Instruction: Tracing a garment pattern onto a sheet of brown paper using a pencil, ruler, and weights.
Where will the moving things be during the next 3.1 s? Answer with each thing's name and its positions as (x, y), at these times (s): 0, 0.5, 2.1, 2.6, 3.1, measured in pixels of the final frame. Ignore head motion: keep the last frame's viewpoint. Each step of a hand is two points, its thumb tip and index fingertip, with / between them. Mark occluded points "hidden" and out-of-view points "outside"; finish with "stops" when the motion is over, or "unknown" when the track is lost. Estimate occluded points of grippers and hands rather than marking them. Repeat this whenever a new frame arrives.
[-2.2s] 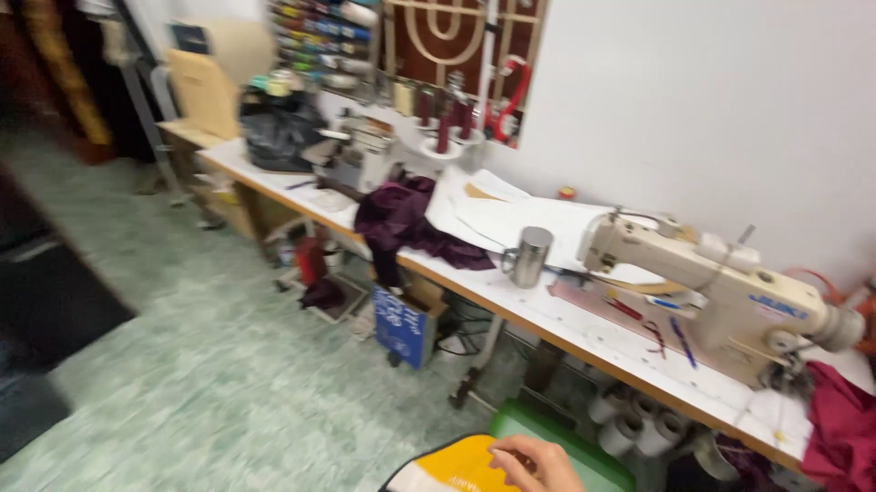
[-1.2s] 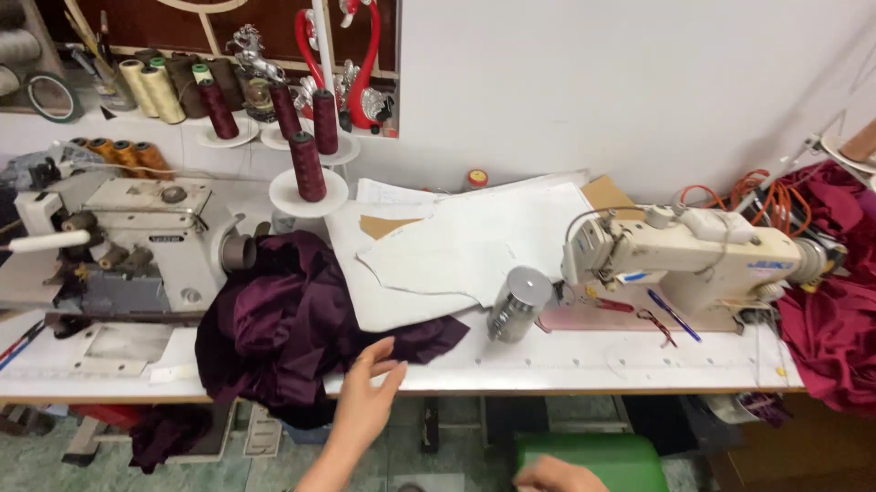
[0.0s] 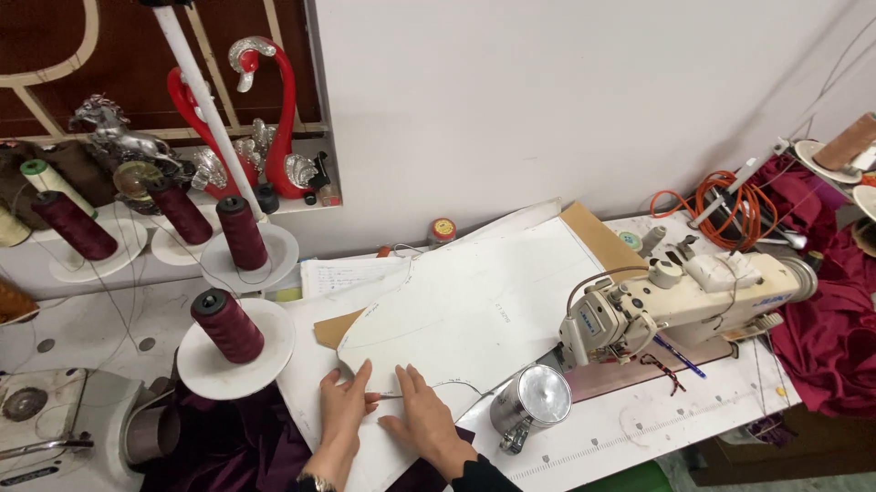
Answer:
white and brown pattern piece with dart cutout: (337, 328) (395, 333) hidden outside outside
white sleeve pattern piece: (458, 312) (498, 298) (458, 307) (458, 307) hidden
left hand: (367, 363)/(344, 370) (370, 335)/(347, 343) unknown
right hand: (383, 422)/(400, 369) (473, 347)/(463, 351) (373, 488)/(385, 379) outside unknown

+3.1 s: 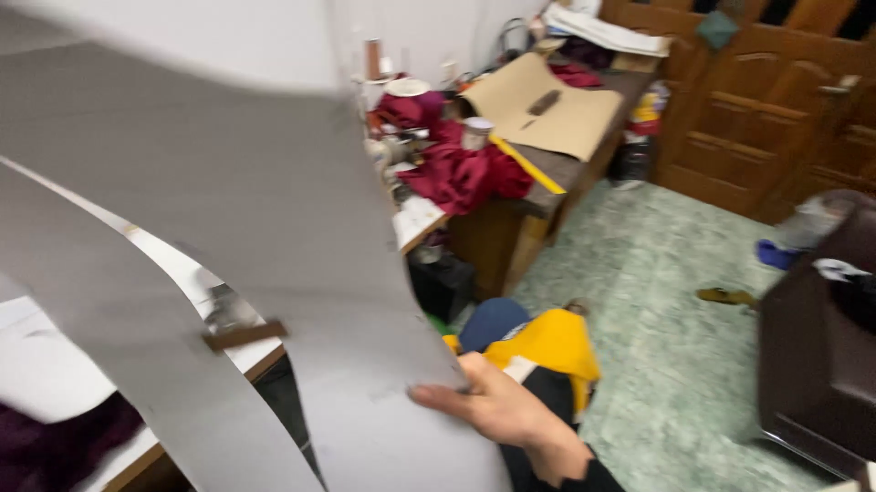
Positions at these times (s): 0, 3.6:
white and brown pattern piece with dart cutout: (239, 307) (550, 160)
left hand: outside/(2, 179) (564, 172)/(552, 165)
right hand: (416, 393)/(411, 401) (556, 97)/(546, 93)

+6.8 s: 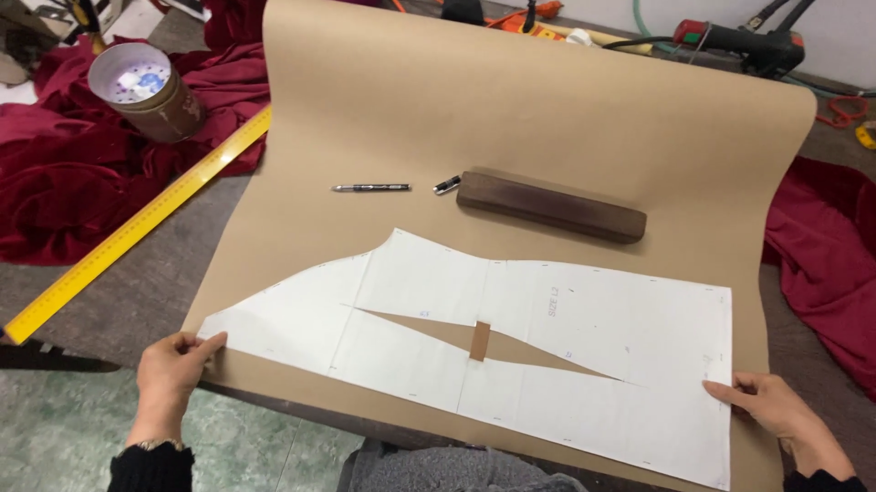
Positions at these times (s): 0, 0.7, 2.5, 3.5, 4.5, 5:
black pen: (371, 187) (371, 187) (371, 187) (359, 184) (577, 320) (748, 413)
left hand: (224, 336)/(205, 358) (206, 338)/(198, 350) (204, 344)/(181, 336) (321, 206)/(332, 191) (421, 252)/(421, 250) (255, 221)/(250, 207)
right hand: (705, 384)/(711, 399) (704, 387)/(724, 397) (696, 393)/(748, 400) (699, 397)/(719, 398) (538, 327)/(529, 295) (739, 379)/(721, 369)

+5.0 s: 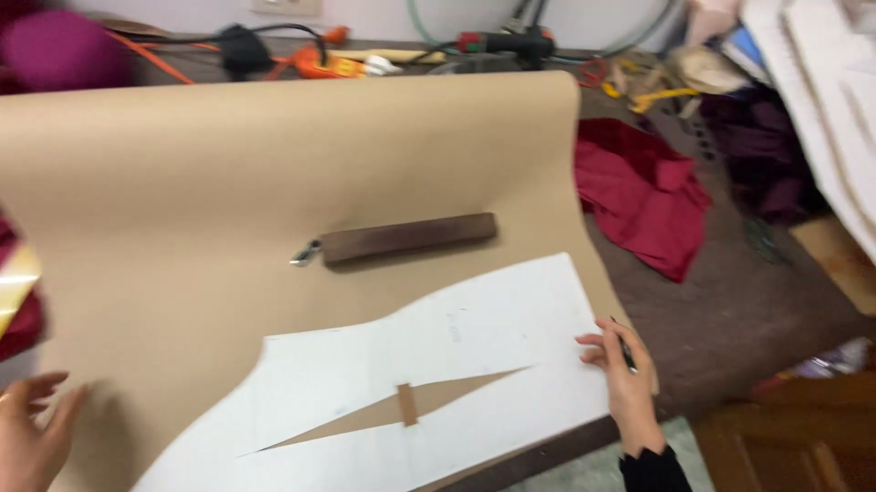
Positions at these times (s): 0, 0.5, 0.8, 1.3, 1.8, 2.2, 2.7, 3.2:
black pen: (624, 350) (651, 342) (639, 349) (608, 352) (599, 353) (607, 354) (613, 348) (630, 334)
right hand: (611, 329)/(597, 323) (652, 330)/(645, 320) (647, 341)/(642, 336) (621, 365)/(629, 360) (610, 372)/(624, 367) (611, 375)/(623, 369) (602, 375)/(613, 366) (605, 364)/(615, 356)

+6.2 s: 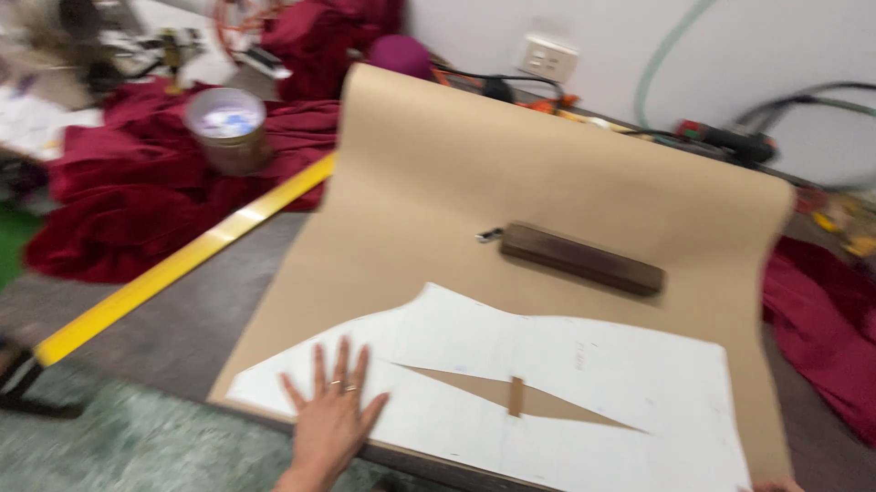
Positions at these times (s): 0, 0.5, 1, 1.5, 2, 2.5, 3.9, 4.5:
white and brown pattern piece with dart cutout: (509, 395) (530, 403) (565, 415) (569, 409) (578, 408) (578, 406) (626, 418) (625, 418)

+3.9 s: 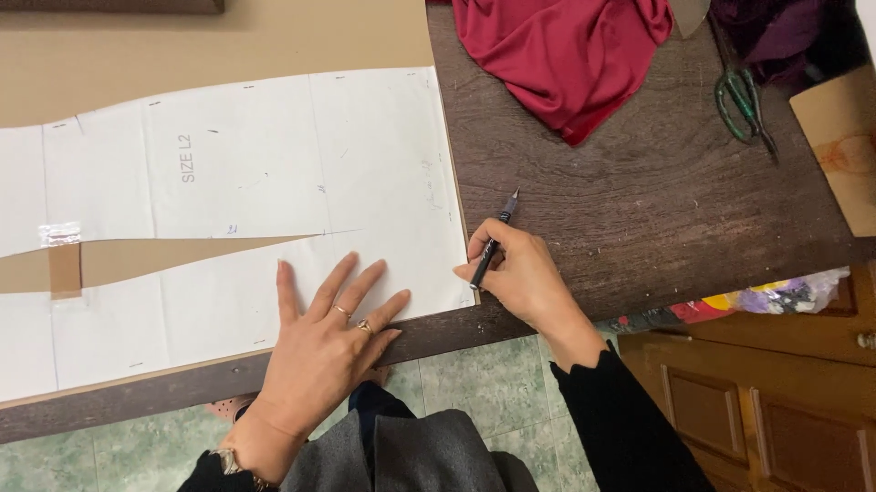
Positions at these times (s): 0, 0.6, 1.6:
white and brown pattern piece with dart cutout: (151, 246) (151, 247) (39, 274)
black pen: (494, 242) (493, 240) (459, 219)
left hand: (397, 331)/(408, 293) (394, 326)/(406, 292) (377, 336)/(392, 303)
right hand: (457, 271)/(476, 263) (458, 269)/(477, 263) (422, 233)/(423, 200)

